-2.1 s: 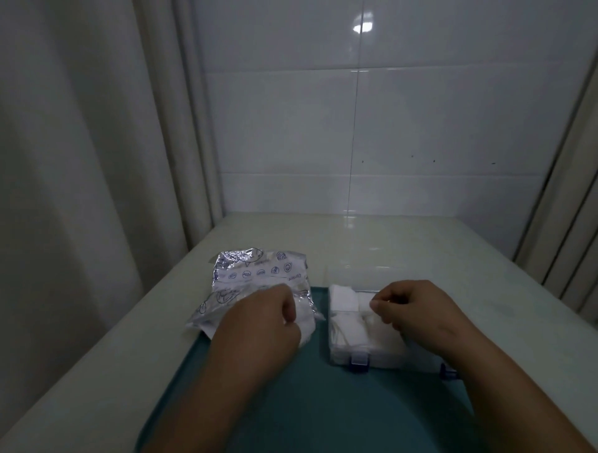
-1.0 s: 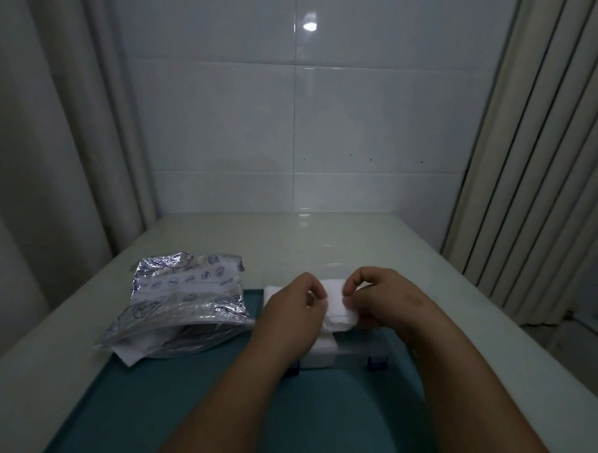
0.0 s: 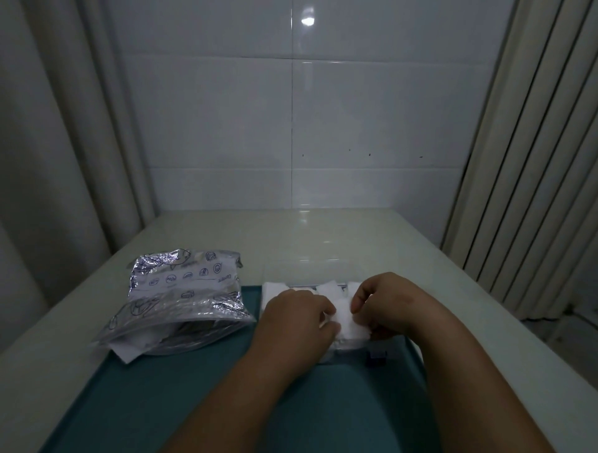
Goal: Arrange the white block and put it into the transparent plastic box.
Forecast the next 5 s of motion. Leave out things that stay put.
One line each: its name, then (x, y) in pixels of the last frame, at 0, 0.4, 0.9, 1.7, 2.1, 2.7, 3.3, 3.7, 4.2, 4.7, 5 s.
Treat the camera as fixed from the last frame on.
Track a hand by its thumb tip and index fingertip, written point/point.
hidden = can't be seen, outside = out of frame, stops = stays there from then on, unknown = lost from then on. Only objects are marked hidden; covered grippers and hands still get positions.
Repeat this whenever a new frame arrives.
silver foil bag: (180, 301) (180, 301) (180, 301) (180, 301) (180, 301) (180, 301) (180, 301) (180, 301) (174, 290) stops
stack of white pads: (348, 323) (348, 327) (345, 333) (344, 337) (344, 339) (341, 332) stops
left hand: (341, 314)/(338, 297) (343, 318)/(338, 302) (334, 317)/(339, 309) (333, 318)/(339, 310) (334, 320)/(334, 321) (295, 297)/(313, 286) (187, 328)/(208, 326) (187, 344)/(214, 316) (182, 346)/(201, 309) (191, 339)/(185, 305) (195, 341)/(179, 311)
right hand: (361, 317)/(354, 317) (361, 323)/(355, 320) (353, 329)/(350, 317) (349, 333)/(348, 317) (344, 336)/(343, 313) (340, 298)/(331, 298) (286, 298)/(287, 286) (239, 330)/(225, 319) (233, 336)/(231, 295) (229, 348)/(224, 303) (227, 351)/(224, 303)

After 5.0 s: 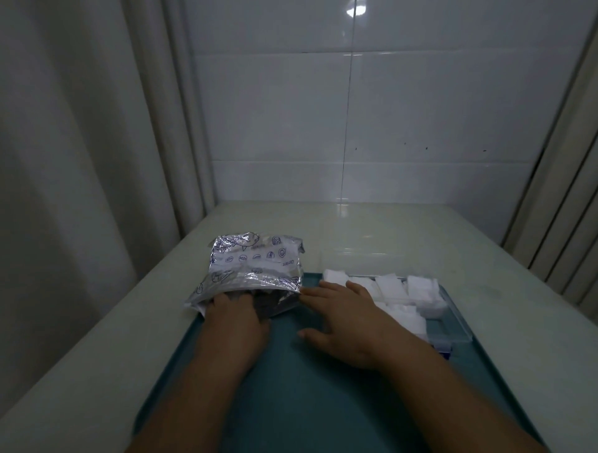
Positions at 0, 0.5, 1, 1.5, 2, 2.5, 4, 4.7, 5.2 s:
stack of white pads: hidden hidden (272, 297) (291, 280) (358, 250) (391, 258) (412, 302) (412, 280) (391, 267)
left hand: (264, 317)/(249, 290) (263, 305)/(256, 292) (267, 299)/(259, 301) (274, 273)/(265, 254) (341, 260)/(327, 241) (370, 251)/(361, 255) (397, 290)/(399, 287) (396, 265)/(388, 250) (380, 240)/(374, 247)
right hand: (296, 328)/(291, 285) (296, 328)/(292, 284) (297, 328)/(290, 283) (336, 271)/(333, 257) (366, 251)/(381, 246) (403, 260)/(418, 246) (413, 301)/(424, 298) (419, 281)/(419, 266) (389, 272)/(398, 263)

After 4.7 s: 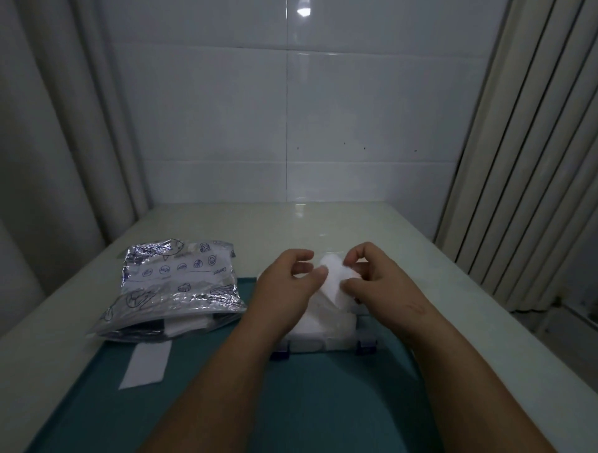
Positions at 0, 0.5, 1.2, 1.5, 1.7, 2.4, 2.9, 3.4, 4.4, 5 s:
stack of white pads: (337, 280) (316, 268) (274, 273) (280, 277) (283, 286) (285, 284) (286, 280) (308, 264) (342, 299) (338, 315)
left hand: (322, 266)/(316, 251) (303, 242)/(303, 248) (269, 242)/(280, 246) (280, 235)/(294, 250) (300, 273)/(307, 252) (303, 293)/(316, 251) (287, 284)/(300, 261) (312, 268)/(291, 244) (330, 286)/(331, 282) (330, 305)/(328, 292)
right hand: (344, 280)/(344, 265) (315, 274)/(323, 263) (265, 295)/(281, 263) (274, 306)/(288, 245) (276, 321)/(290, 224) (281, 306)/(286, 227) (315, 261)/(322, 215) (326, 252)/(332, 254) (359, 300)/(349, 296) (352, 316)/(345, 309)

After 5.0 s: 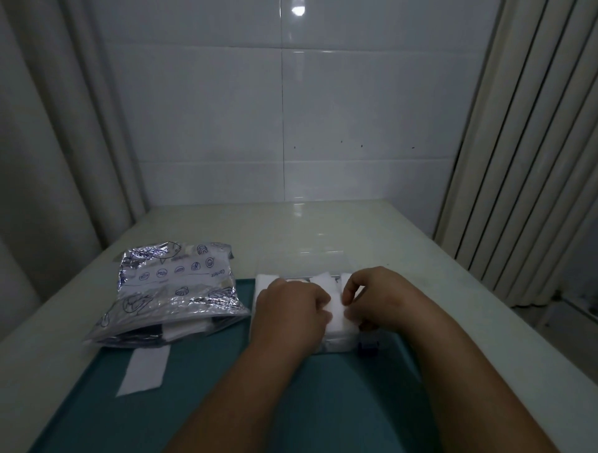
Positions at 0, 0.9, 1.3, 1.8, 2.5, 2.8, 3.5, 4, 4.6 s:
silver foil bag: (172, 294) (172, 294) (172, 294) (172, 294) (159, 281) (161, 276) (164, 283) (167, 271) (169, 288)
left hand: (330, 306)/(328, 293) (323, 291)/(324, 282) (262, 284)/(267, 275) (160, 292)/(182, 296) (208, 313)/(219, 307) (205, 306)/(206, 281) (195, 326)/(211, 290) (198, 309)/(207, 292) (168, 292)/(172, 287)
right hand: (353, 316)/(346, 309) (345, 291)/(338, 292) (309, 282)/(307, 285) (234, 310)/(224, 309) (221, 326)/(211, 292) (224, 322)/(209, 288) (222, 328)/(210, 293) (221, 327)/(211, 291) (221, 311)/(210, 299)

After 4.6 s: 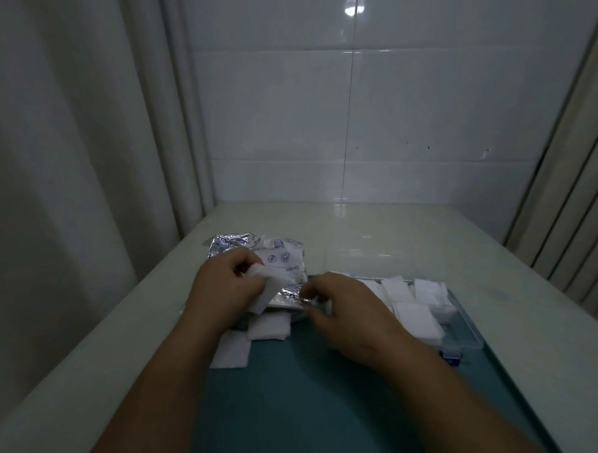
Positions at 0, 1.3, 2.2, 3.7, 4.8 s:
stack of white pads: (266, 285) (231, 268) (228, 263) (235, 266) (346, 276)
small stack of white pads: (269, 326) (255, 329) (253, 320) (283, 353) (351, 273)
left hand: (261, 279)/(263, 275) (226, 268)/(229, 256) (222, 264)/(225, 248) (228, 268)/(233, 253) (337, 275)/(342, 266)
right hand: (306, 302)/(294, 289) (262, 322)/(249, 308) (246, 341)/(247, 314) (283, 357)/(285, 328) (351, 268)/(361, 256)

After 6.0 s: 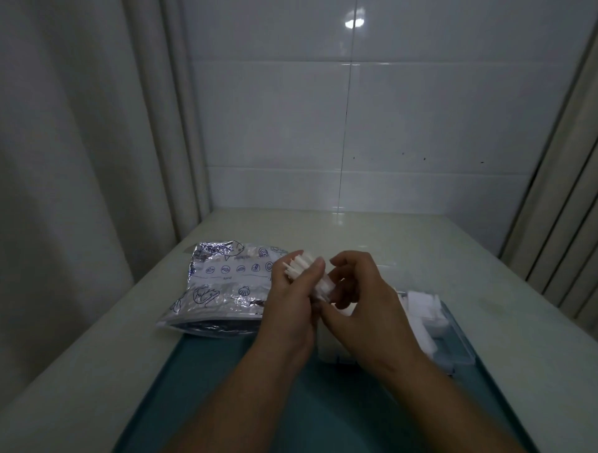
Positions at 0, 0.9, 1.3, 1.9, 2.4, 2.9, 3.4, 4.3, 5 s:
stack of white pads: (309, 275) (319, 296) (332, 303) (312, 298) (340, 284) (376, 287) (446, 315) (437, 342) (431, 347)
small stack of white pads: (313, 277) (321, 296) (333, 303) (315, 298) (340, 284) (376, 287) (446, 315) (437, 342) (431, 347)
left hand: (324, 260)/(312, 251) (341, 301)/(339, 263) (352, 312)/(351, 266) (323, 252)/(335, 259) (326, 270)/(326, 252) (369, 277)/(359, 276) (434, 293)/(428, 295) (429, 320)/(428, 313) (423, 331)/(416, 320)
right hand: (309, 300)/(327, 264) (309, 355)/(328, 239) (308, 339)/(327, 242) (337, 280)/(336, 278) (346, 280)/(366, 267) (385, 279)/(391, 281) (453, 301)/(455, 303) (443, 332)/(436, 327) (431, 342)/(429, 332)

